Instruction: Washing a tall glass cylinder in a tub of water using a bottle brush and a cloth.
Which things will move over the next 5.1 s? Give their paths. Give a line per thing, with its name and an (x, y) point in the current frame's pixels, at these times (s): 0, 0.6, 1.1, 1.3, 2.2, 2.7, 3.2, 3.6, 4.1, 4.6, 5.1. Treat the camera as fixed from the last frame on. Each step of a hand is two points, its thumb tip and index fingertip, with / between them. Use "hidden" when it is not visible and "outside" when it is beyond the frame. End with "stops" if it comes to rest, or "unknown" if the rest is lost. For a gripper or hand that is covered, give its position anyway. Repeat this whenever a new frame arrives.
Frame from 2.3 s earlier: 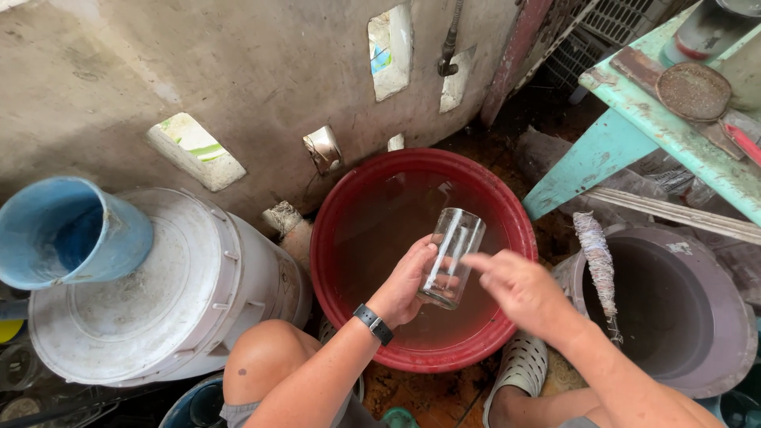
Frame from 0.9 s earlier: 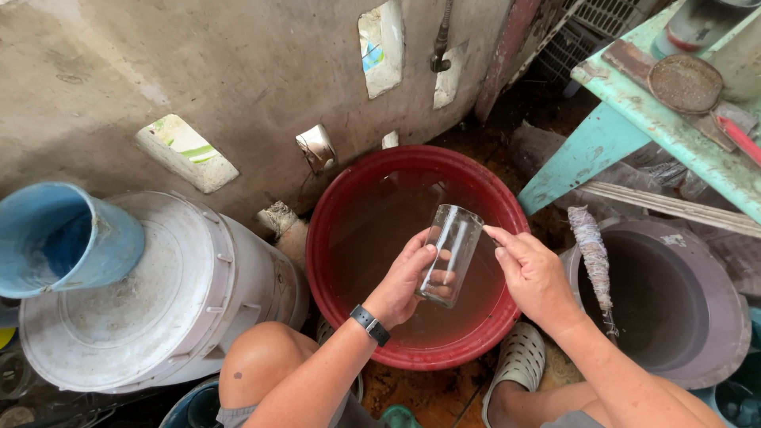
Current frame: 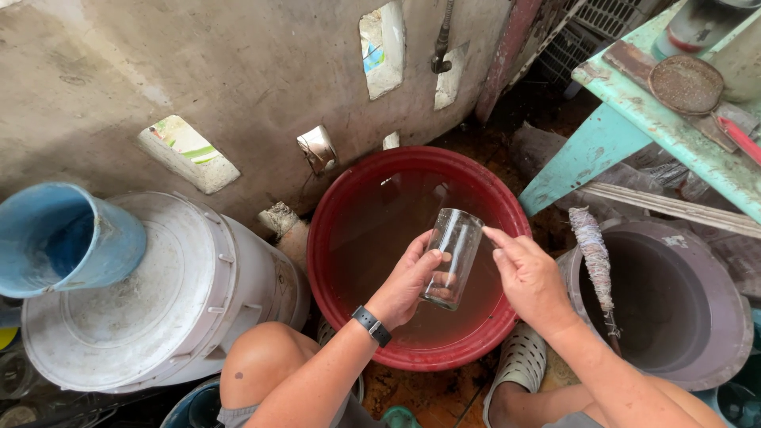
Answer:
left hand: (441, 251)/(439, 231) (446, 255)/(440, 233) (444, 255)/(445, 242) (444, 256)/(446, 241) (451, 259)/(442, 239) (451, 263)/(443, 240) (458, 266)/(442, 237) (452, 260)/(447, 245) (450, 259)/(446, 245) (460, 269)/(442, 241) (462, 270)/(440, 238)
right hand: (495, 257)/(480, 234) (490, 263)/(475, 241) (486, 267)/(469, 246) (493, 262)/(476, 239) stops

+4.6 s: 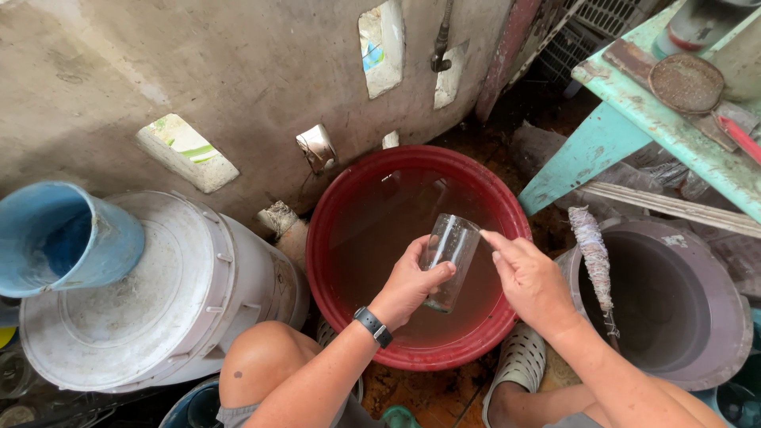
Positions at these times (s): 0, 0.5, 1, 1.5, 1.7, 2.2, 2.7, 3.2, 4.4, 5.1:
clear glass cylinder: (448, 262) (447, 259) (448, 260) (440, 250) (436, 247) (440, 242) (451, 244) (465, 251) (386, 226) (415, 245)
orange utility knife: hidden hidden hidden hidden hidden hidden (529, 211) (528, 224) (502, 259) (451, 276)
left hand: (459, 269)/(441, 241) (461, 270)/(439, 238) (458, 266)/(441, 241) (428, 236)/(436, 238) (419, 234)/(429, 232) (423, 237)/(428, 226) (445, 263)/(431, 224) (440, 254)/(433, 220) (353, 208)/(342, 194) (371, 223)/(374, 194)
right hand: (491, 261)/(476, 239) (491, 258)/(476, 238) (490, 258)/(476, 238) (470, 295)/(448, 278) (478, 282)/(455, 268) (477, 275)/(455, 259) (533, 227)/(527, 206) (496, 251)/(508, 211) (510, 277)/(506, 269) (458, 288)/(451, 283)

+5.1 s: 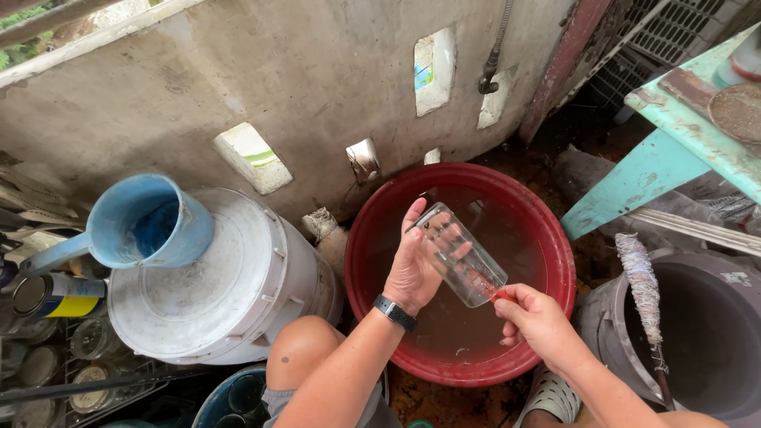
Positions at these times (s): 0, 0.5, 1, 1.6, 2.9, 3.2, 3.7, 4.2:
clear glass cylinder: (460, 254) (464, 258) stops
left hand: (420, 229)/(423, 204) (425, 235)/(427, 206) (430, 239)/(434, 209) (434, 242)/(437, 211) (436, 243)/(438, 213) (435, 242)/(437, 213) (433, 240)/(435, 212) (434, 235)/(433, 211)
right hand: (498, 302)/(491, 297) (494, 298)/(490, 301) (493, 298)/(486, 302) (498, 299)/(490, 302) (503, 305)/(507, 316) stops

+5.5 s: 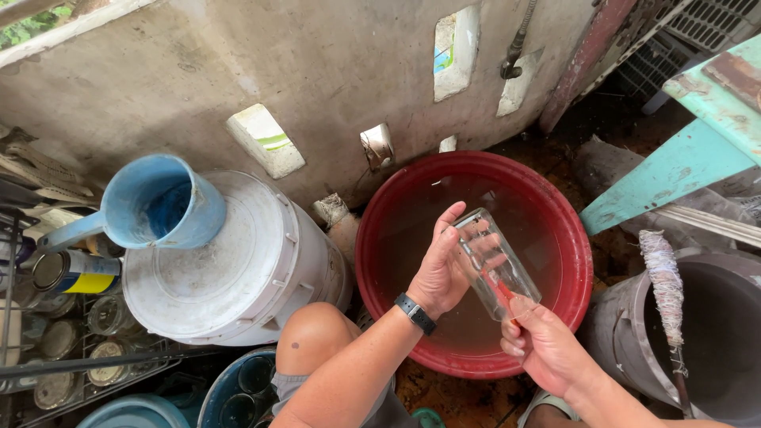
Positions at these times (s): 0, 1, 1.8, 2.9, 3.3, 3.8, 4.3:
clear glass cylinder: (495, 264) (499, 259) (501, 256) (498, 250) (499, 251) (435, 209) (439, 215)
orange utility knife: (504, 295) (509, 284) (510, 288) (514, 285) (513, 286) (540, 267) (649, 236)
left hand: (456, 230)/(464, 208) (448, 225)/(466, 214) (453, 228)/(463, 216) (449, 224)/(462, 212) (454, 221)/(466, 214) (388, 200)/(405, 198) (393, 198)/(408, 203)
right hand: (513, 297)/(517, 315) (520, 295)/(509, 292) (520, 296)/(509, 291) (524, 294)/(518, 292) (523, 292)/(514, 288) (565, 283)/(554, 284) (681, 266)/(673, 253)

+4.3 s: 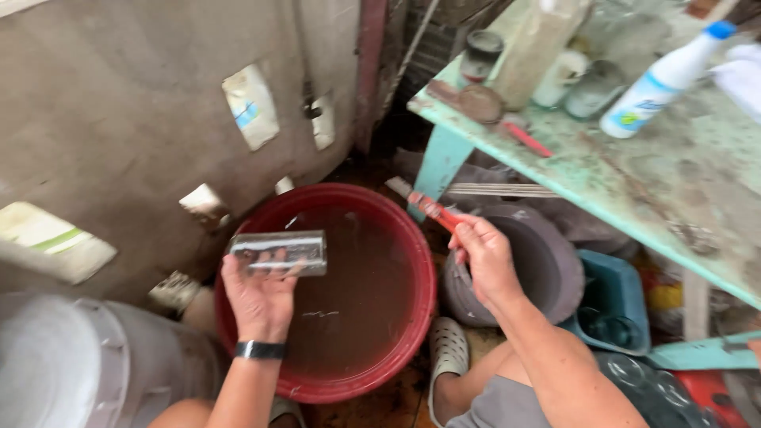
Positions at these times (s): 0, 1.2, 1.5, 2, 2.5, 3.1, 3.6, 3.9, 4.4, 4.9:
clear glass cylinder: (279, 253) (297, 310) (307, 328) (314, 333) (302, 308) (278, 247) (264, 245) (300, 248) (339, 251) (342, 257)
orange utility knife: (436, 212) (560, 152) (560, 152) (560, 152) (560, 152) (560, 152) (560, 152) hidden hidden hidden
cloth-wrapped bottle brush: (472, 245) (472, 245) (472, 245) (474, 246) (479, 244) (431, 179) (426, 166) (389, 200) (391, 216) (382, 231)
left hand: (225, 254)/(246, 253) (278, 297)/(263, 319) (284, 324)/(287, 347) (292, 328)/(299, 343) (307, 299)/(274, 301) (280, 236)/(233, 211) (205, 232)/(240, 228) (301, 233)/(278, 216) (356, 276)/(327, 225) (358, 277)/(330, 228)
right hand: (461, 226)/(455, 218) (417, 302)/(413, 291) (435, 265)/(432, 255) (476, 272)/(487, 276) (497, 268)/(500, 270) (455, 212)/(452, 204) (422, 207)/(409, 202) (409, 230)/(402, 219) (410, 235)/(400, 223) (393, 249)/(391, 221)

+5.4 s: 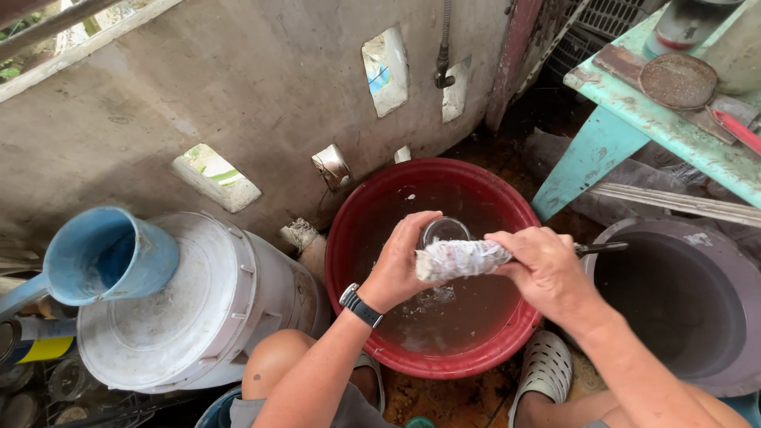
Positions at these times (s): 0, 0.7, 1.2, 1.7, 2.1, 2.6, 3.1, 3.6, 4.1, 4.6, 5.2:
clear glass cylinder: (445, 241) (448, 243) (450, 255) (450, 270) (451, 275) (412, 240) (412, 240) (435, 259) (444, 271) (428, 250) (424, 242)
cloth-wrapped bottle brush: (476, 257) (480, 258) (500, 234) (478, 248) (480, 232) (469, 251) (454, 284) (478, 220) (447, 248) (465, 239) (440, 295)
left hand: (457, 275)/(441, 213) (460, 279)/(445, 217) (463, 282)/(447, 224) (444, 252)/(448, 217) (429, 237)/(451, 232) (381, 208)/(405, 206) (378, 206)/(405, 203) (406, 216)/(431, 216) (430, 231)/(446, 228) (402, 216)/(417, 214) (388, 210)/(412, 207)
right hand: (489, 267)/(492, 236) (494, 267)/(494, 237) (511, 251)/(515, 218) (487, 257)/(487, 226) (489, 245)/(488, 218) (474, 270)/(474, 236) (465, 288)/(458, 252) (478, 241)/(482, 213) (469, 249)/(469, 220) (472, 261)/(477, 232) (457, 298)/(452, 262)

